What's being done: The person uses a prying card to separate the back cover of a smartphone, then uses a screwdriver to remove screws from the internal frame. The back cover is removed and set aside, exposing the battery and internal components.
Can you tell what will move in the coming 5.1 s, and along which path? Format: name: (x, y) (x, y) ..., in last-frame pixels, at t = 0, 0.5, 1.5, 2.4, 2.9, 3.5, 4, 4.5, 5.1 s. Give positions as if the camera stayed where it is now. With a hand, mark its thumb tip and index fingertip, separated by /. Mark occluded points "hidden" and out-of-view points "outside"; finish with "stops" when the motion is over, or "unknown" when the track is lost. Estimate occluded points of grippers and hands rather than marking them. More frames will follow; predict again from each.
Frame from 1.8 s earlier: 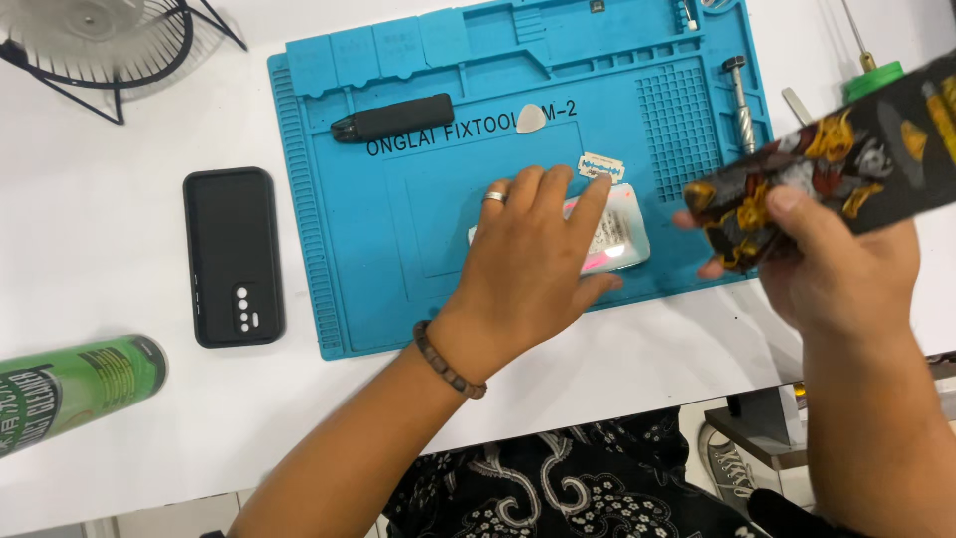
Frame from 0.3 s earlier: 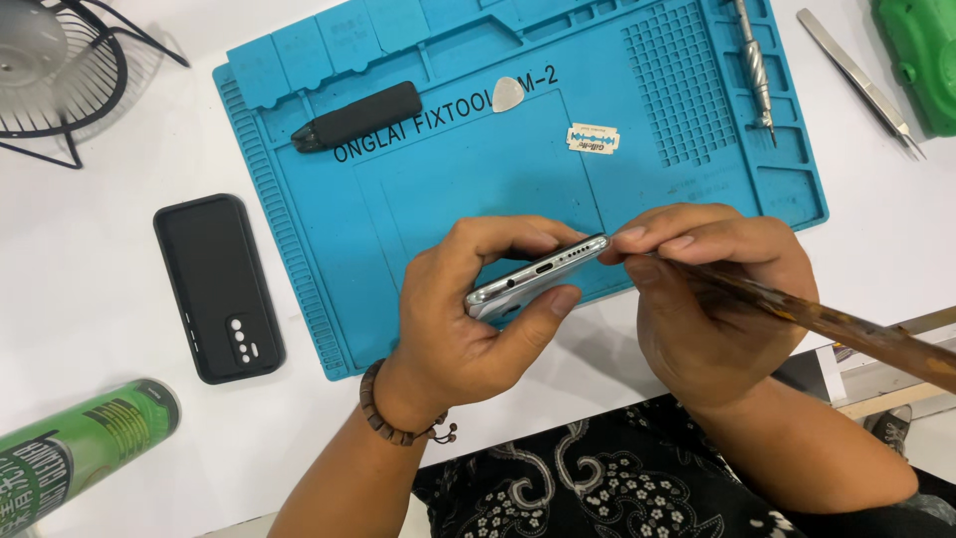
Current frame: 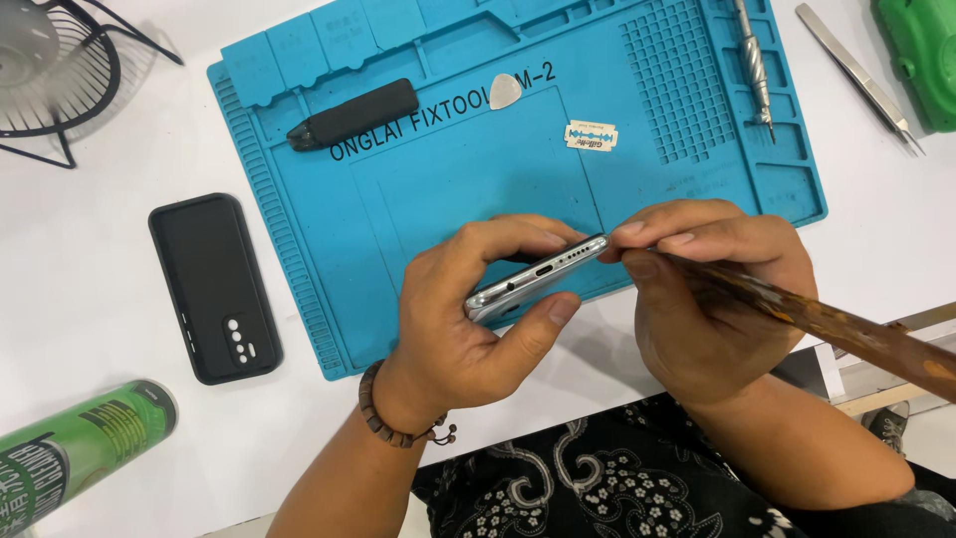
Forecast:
smartphone body: (535, 278) (528, 280) (564, 488) (566, 506) (571, 500) (572, 504) (580, 506) (587, 504) (588, 510)
black and yellow ESD prying card: (807, 317) (806, 285) (748, 300) (730, 347) (629, 360) (599, 364) (564, 393) (616, 326) (605, 426)
pale blue phone back cover with black inner side: (530, 294) (525, 297) (565, 491) (567, 509) (571, 504) (572, 508) (580, 509) (587, 507) (589, 513)
left hand: (572, 296)/(555, 248) (565, 296)/(556, 240) (489, 393)/(597, 387) (490, 413)/(605, 388) (493, 418)/(589, 385) (500, 421)/(631, 448) (517, 425)/(641, 435) (528, 419)/(635, 396) (534, 427)/(653, 469)
right hand: (638, 254)/(678, 251) (628, 242)/(667, 237) (608, 385)/(623, 391) (642, 419)/(637, 415) (618, 413)/(599, 376) (616, 432)/(607, 382) (571, 420)/(589, 413) (611, 449)/(565, 371) (571, 437)/(569, 436)

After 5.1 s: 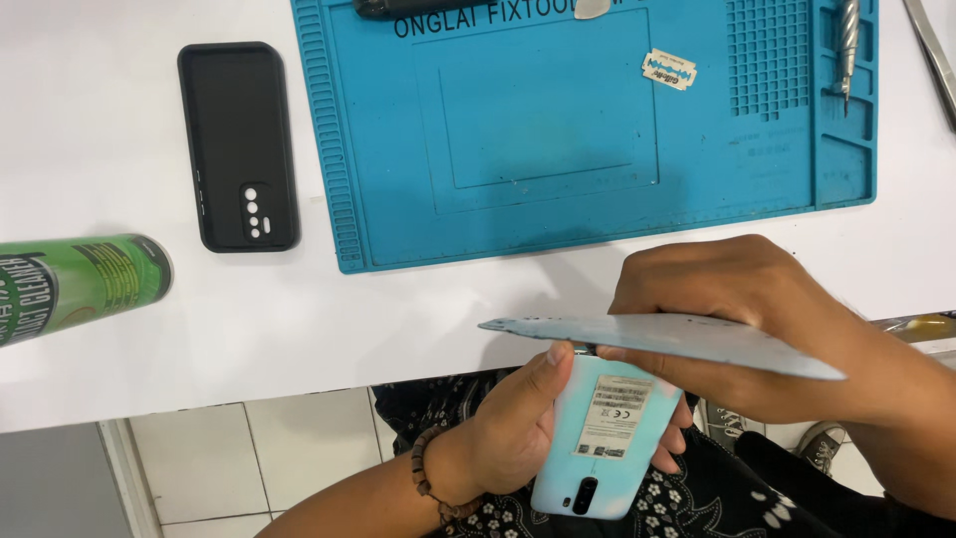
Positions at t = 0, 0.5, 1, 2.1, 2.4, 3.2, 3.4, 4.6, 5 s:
smartphone body: (606, 432) (608, 438) (604, 460) (521, 365) (519, 406) (523, 404) (523, 405) (538, 409) (540, 411)
black and yellow ESD prying card: (657, 339) (606, 340) (589, 389) (796, 374) (731, 391) (734, 402) (734, 404) (722, 352) (717, 351)
pale blue phone back cover with black inner side: (606, 435) (608, 439) (604, 463) (521, 370) (519, 410) (523, 407) (523, 408) (538, 412) (540, 414)
left hand: (567, 344)/(674, 405) (553, 345)/(683, 397) (573, 363)/(687, 396) (408, 322)/(486, 306) (452, 347)/(512, 359) (465, 335)/(517, 372) (468, 336)/(517, 373) (505, 337)/(545, 376) (508, 339)/(548, 376)
right hand: (620, 346)/(613, 348) (603, 352)/(596, 353) (594, 367)/(593, 370) (633, 388)/(629, 377) (623, 448)/(619, 437) (616, 439)/(618, 441) (612, 435)/(612, 439) (594, 416)/(598, 417) (588, 406)/(592, 406)

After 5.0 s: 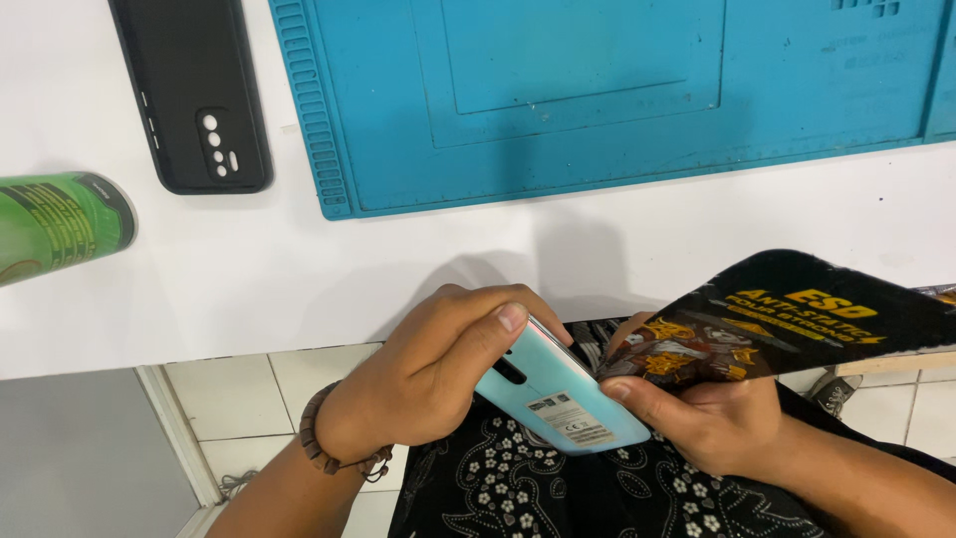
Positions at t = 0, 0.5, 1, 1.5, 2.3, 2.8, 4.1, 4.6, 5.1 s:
smartphone body: (553, 390) (556, 394) (558, 395) (561, 396) (569, 398) (568, 393) (585, 378) (587, 392) (589, 404)
black and yellow ESD prying card: (769, 320) (767, 315) (775, 302) (778, 304) (777, 326) (773, 277) (821, 248) (822, 316) (811, 381)
pale blue phone back cover with black inner side: (553, 393) (556, 397) (558, 398) (561, 399) (569, 399) (568, 395) (585, 381) (587, 396) (589, 408)
left hand: (517, 307)/(563, 346) (526, 306)/(566, 355) (534, 308)/(564, 361) (538, 310)/(561, 363) (559, 309)/(519, 364) (559, 306)/(509, 356) (543, 305)/(592, 307) (507, 327)/(640, 329) (558, 335)/(649, 351)
right hand: (607, 376)/(611, 374) (601, 368)/(605, 373) (597, 355)/(597, 372) (595, 352)/(597, 359) (590, 331)/(590, 339) (579, 314)/(576, 317) (628, 295)/(638, 311) (666, 331)/(660, 325) (667, 355)/(660, 341)

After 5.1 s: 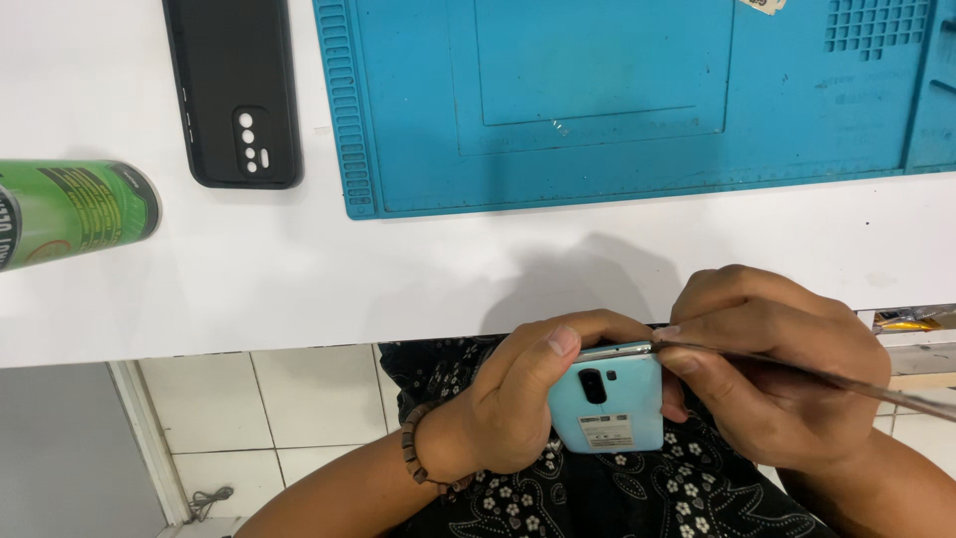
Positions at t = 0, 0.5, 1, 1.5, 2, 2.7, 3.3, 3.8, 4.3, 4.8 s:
smartphone body: (605, 398) (596, 408) (599, 387) (589, 388) (602, 394) (608, 397) (616, 398) (627, 397) (624, 404) (539, 403)
black and yellow ESD prying card: (814, 375) (813, 378) (817, 243) (808, 276) (807, 256) (780, 282) (727, 259) (630, 237) (552, 309) (792, 340)
pale blue phone back cover with black inner side: (605, 402) (596, 411) (599, 391) (589, 391) (602, 397) (608, 400) (616, 400) (627, 399) (624, 405) (543, 410)
left hand: (578, 330)/(660, 350) (580, 327)/(665, 364) (538, 311)/(672, 331) (529, 312)/(652, 345) (554, 311)/(674, 368) (579, 317)/(677, 358) (596, 336)/(688, 386) (604, 355)/(690, 375) (604, 365)/(688, 383) (487, 432)/(549, 373)
right hand: (680, 351)/(672, 340) (665, 354)/(658, 345) (662, 317)/(666, 316) (644, 315)/(652, 332) (668, 346)/(665, 344) (624, 328)/(622, 334) (626, 349)/(613, 322) (641, 345)/(595, 287) (610, 358)/(611, 360) (656, 378)/(643, 360)

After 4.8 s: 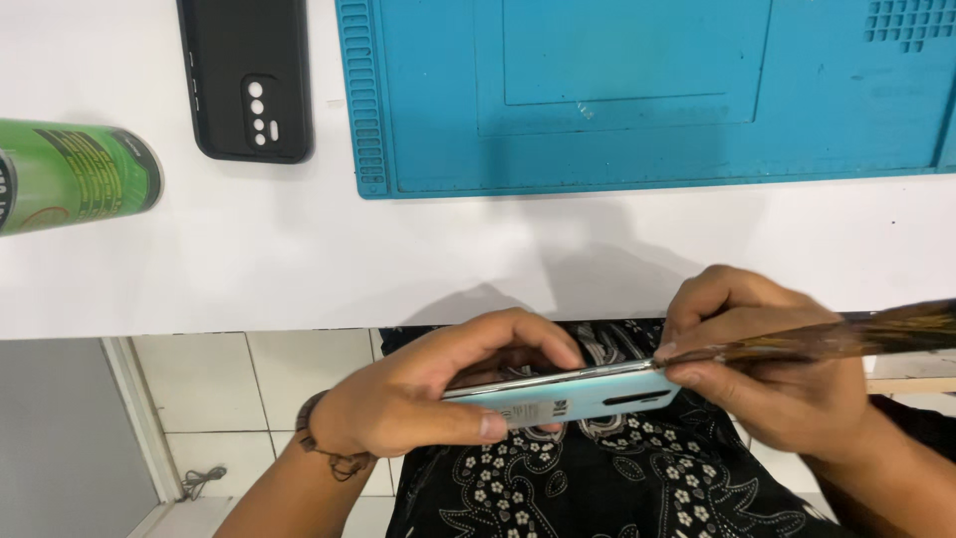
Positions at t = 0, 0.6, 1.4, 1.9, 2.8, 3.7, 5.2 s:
smartphone body: (560, 393) (530, 386) (580, 42) (581, 6) (573, 33) (559, 51) (549, 68)
black and yellow ESD prying card: (822, 338) (766, 339) outside outside outside outside outside
pale blue phone back cover with black inner side: (565, 400) (530, 390) (579, 51) (579, 17) (572, 43) (558, 63) (548, 83)
left hand: (508, 421)/(569, 363) (509, 369)/(537, 351) (575, 18)/outside outside (598, 38)/outside (602, 63)/outside (541, 8)/(601, 33)
right hand: (675, 372)/(662, 353) (634, 398)/(623, 395) (689, 92)/(723, 47) (687, 70)/(691, 69) (649, 54)/(651, 50) (603, 50)/(616, 31) (601, 85)/(597, 40)

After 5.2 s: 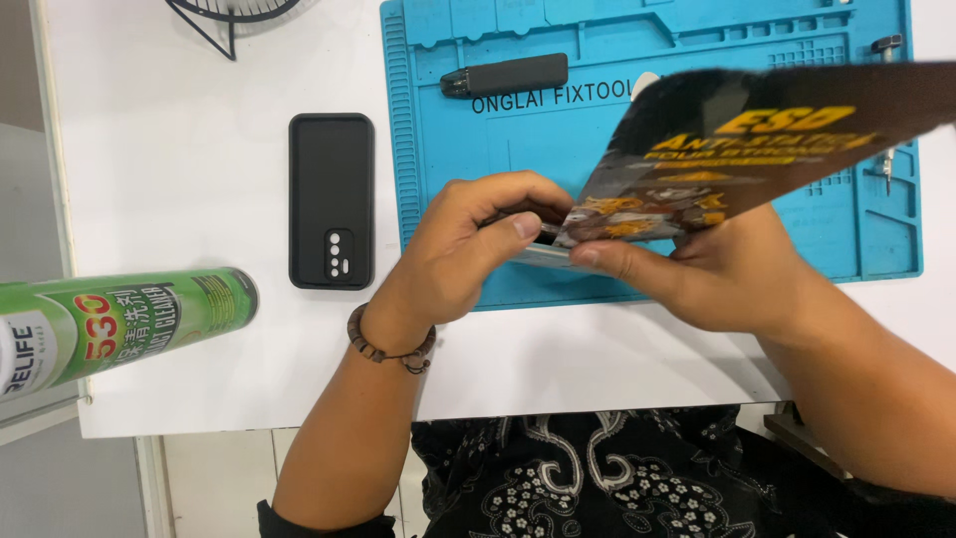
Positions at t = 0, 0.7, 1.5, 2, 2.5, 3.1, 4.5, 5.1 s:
smartphone body: (545, 247) (560, 145) (562, 154) (562, 165) (567, 174) (568, 182) (545, 185) (603, 210)
black and yellow ESD prying card: (724, 149) (727, 100) stops
pale blue phone back cover with black inner side: (545, 256) (571, 145) (571, 152) (569, 164) (584, 164) (590, 163) (687, 153) (662, 164)
left hand: (536, 219)/(578, 221) (540, 235)/(521, 80) (584, 229)/(500, 77) (576, 220)/(507, 87) (582, 220)/(512, 83) (579, 221)/(514, 85) (507, 171)/(536, 94) (584, 232)/(615, 181)
right hand: (581, 254)/(576, 226) (769, 80)/(843, 16) (582, 254)/(580, 136) (587, 262)/(570, 148) (603, 262)/(584, 141) (609, 260)/(590, 141) (702, 174)/(677, 146) (683, 145)/(701, 104)

